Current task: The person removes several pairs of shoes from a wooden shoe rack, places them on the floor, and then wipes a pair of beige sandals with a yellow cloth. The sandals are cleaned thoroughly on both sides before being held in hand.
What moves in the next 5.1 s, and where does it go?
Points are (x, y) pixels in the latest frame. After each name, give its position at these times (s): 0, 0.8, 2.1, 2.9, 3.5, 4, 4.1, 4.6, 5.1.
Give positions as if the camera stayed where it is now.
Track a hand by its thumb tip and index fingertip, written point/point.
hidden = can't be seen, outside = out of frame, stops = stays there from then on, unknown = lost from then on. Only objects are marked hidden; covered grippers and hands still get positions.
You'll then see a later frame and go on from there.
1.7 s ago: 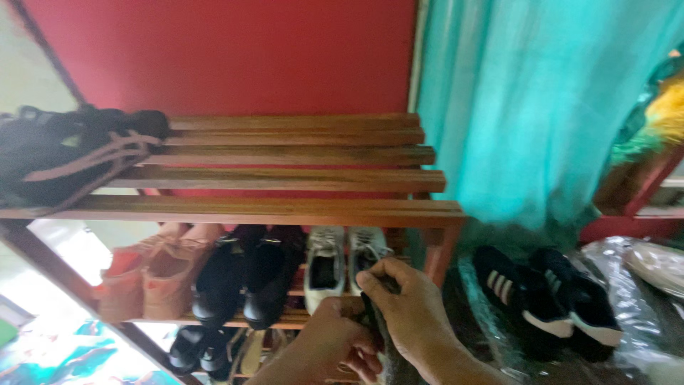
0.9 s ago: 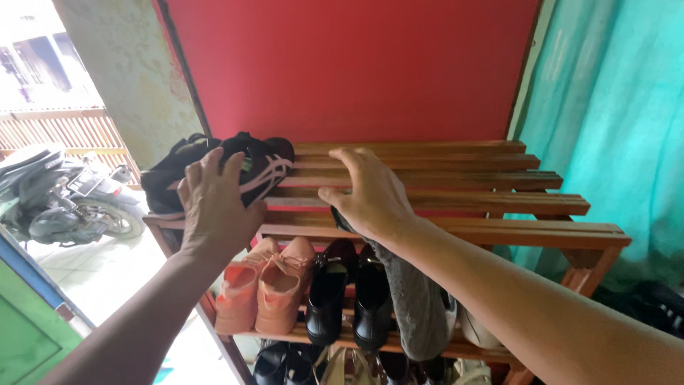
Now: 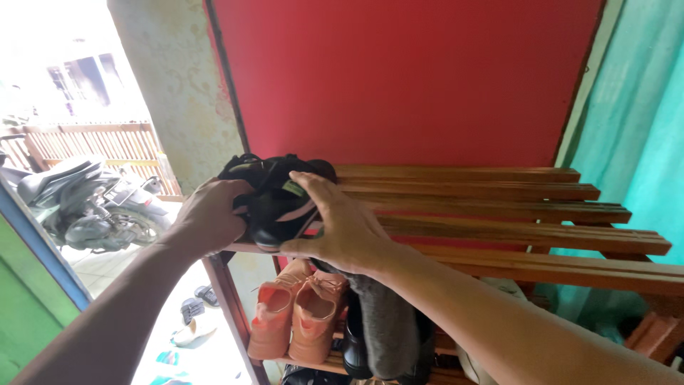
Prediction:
grey and yellow cloth: (385, 321) (395, 331) outside outside outside outside outside outside outside
pair of black sneakers with pink stripes: (273, 198) (297, 191) outside outside outside stops
left hand: (240, 219)/(253, 192) (284, 247)/(279, 206) outside outside outside outside outside outside/(376, 367) outside/(415, 353)
right hand: (282, 255)/(298, 176) (304, 241)/(340, 202) outside outside outside outside outside outside outside/(501, 342)

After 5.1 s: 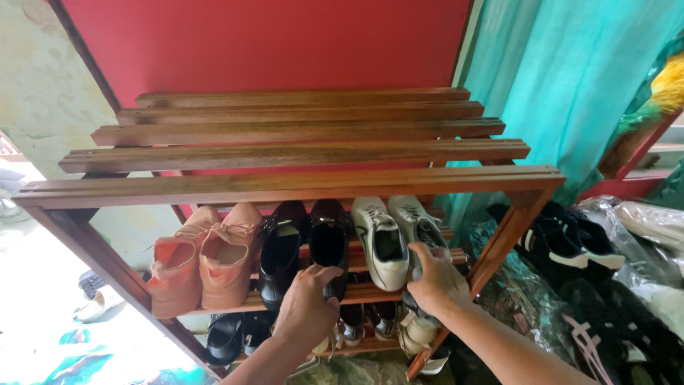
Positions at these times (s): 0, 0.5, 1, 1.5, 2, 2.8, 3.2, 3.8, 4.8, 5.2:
grey and yellow cloth: (421, 304) (429, 313) (422, 336) outside outside outside outside (532, 344) (375, 352) (367, 326)
pair of white soccer shoes: (399, 241) (402, 245) (405, 248) (425, 316) (629, 377) (657, 255) (643, 247) (666, 250) stops
left hand: (332, 302)/(339, 270) (367, 319)/(376, 270) (365, 321)/(382, 285) (375, 329)/(390, 311) (472, 349)/(491, 342) (601, 298)/(612, 266) (576, 293)/(575, 260) (508, 330)/(507, 320) (334, 348)/(343, 331) (305, 319)/(310, 297)
right hand: (414, 286)/(413, 245) (400, 289)/(401, 262) (392, 310)/(408, 278) outside/(456, 335) outside (680, 297)/(683, 265) (670, 289)/(656, 269) (510, 324)/(513, 319) (349, 320)/(363, 317) (340, 299)/(343, 273)

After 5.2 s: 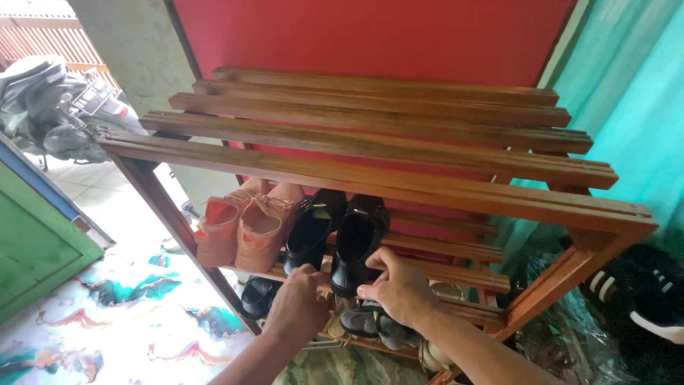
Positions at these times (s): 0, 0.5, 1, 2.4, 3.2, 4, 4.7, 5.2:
grey and yellow cloth: (379, 326) (355, 322) (339, 319) outside outside outside outside (621, 363)
pair of black leather shoes: (335, 237) (335, 237) (338, 244) outside (670, 280) outside outside outside
left hand: (323, 303)/(332, 283) (282, 282)/(295, 245) (293, 293)/(308, 245) outside (639, 350)/(597, 299) (640, 347)/(602, 292) (605, 350)/(570, 304) (603, 367)/(578, 352)
right hand: (358, 293)/(368, 268) (331, 291)/(341, 244) (315, 293)/(316, 243) outside outside outside outside (630, 321)/(621, 325)

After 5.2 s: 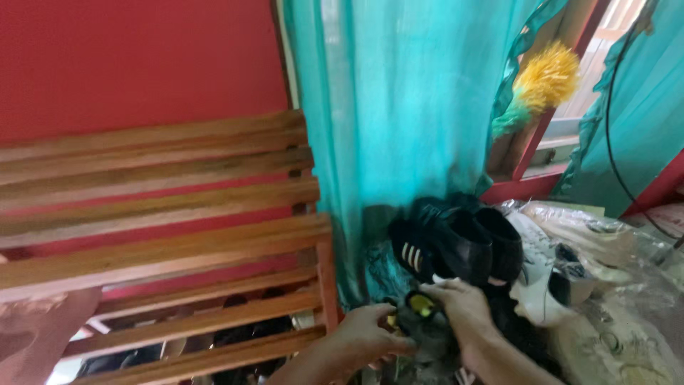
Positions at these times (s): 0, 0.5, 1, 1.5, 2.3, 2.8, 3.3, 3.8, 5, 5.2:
grey and yellow cloth: (427, 332) outside outside outside outside outside outside outside (579, 275) (565, 270)
pair of pink lace-up shoes: (43, 337) (43, 337) (41, 337) (37, 344) (168, 325) (202, 339) outside outside (553, 221) (567, 218)
left hand: (407, 347)/(398, 335) (231, 382)/(231, 381) outside outside/(2, 362) (148, 362)/(159, 361) (180, 367)/(188, 359) outside outside (537, 273)/(537, 246) (517, 278)/(509, 253)
right hand: (429, 289)/(428, 294) (248, 364)/(252, 360) outside/(84, 344) outside/(70, 348) (190, 354)/(231, 340) outside/(270, 350) outside outside (554, 249)/(556, 221) (533, 251)/(526, 224)

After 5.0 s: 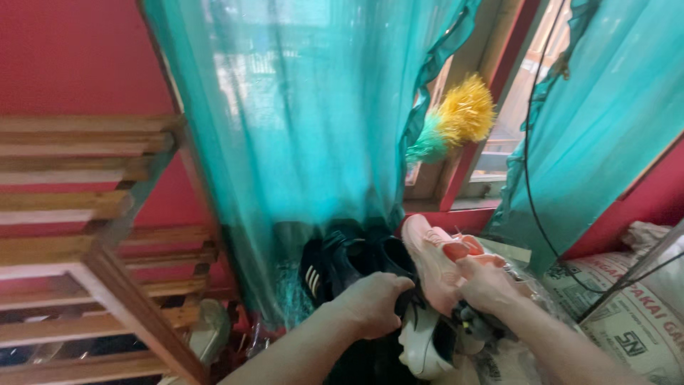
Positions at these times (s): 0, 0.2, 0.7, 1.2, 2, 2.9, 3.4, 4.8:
grey and yellow cloth: (476, 323) (453, 317) outside outside outside outside outside outside
pair of glossy black buckle shoes: (118, 375) (118, 375) (118, 375) (118, 375) (118, 375) outside outside (394, 380)
left hand: (402, 321)/(412, 289) (375, 326)/(378, 295) outside outside outside outside outside outside
right hand: (452, 292)/(463, 261) (423, 294)/(425, 263) outside outside outside/(145, 378) outside/(139, 382) outside outside/(464, 380)

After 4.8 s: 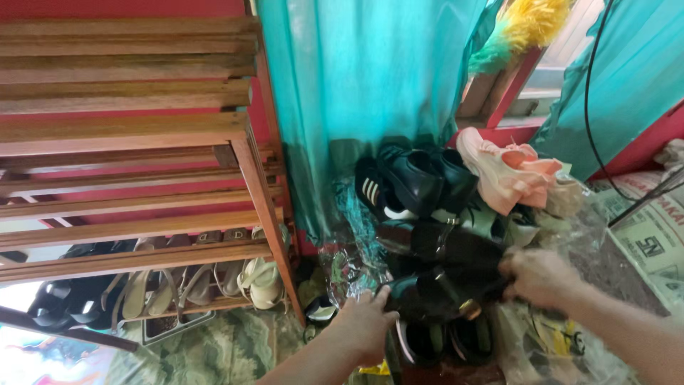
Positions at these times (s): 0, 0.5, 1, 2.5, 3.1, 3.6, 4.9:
grey and yellow cloth: (540, 310) (539, 308) (413, 273) (243, 327) (173, 336) (100, 372) (292, 304)
pair of glossy black buckle shoes: (444, 273) (450, 256) (479, 263) hidden hidden hidden hidden
left hand: (372, 352)/(397, 315) (352, 353)/(375, 310) (381, 305)/(377, 290) (137, 361)/(146, 361) (107, 333)/(116, 340) outside/(19, 328) (156, 376)/(166, 362)
right hand: (506, 295)/(505, 273) (508, 304)/(491, 267) (381, 240)/(395, 243) (232, 310)/(239, 307) (153, 315)/(154, 328) (87, 344)/(92, 351) (268, 277)/(288, 255)

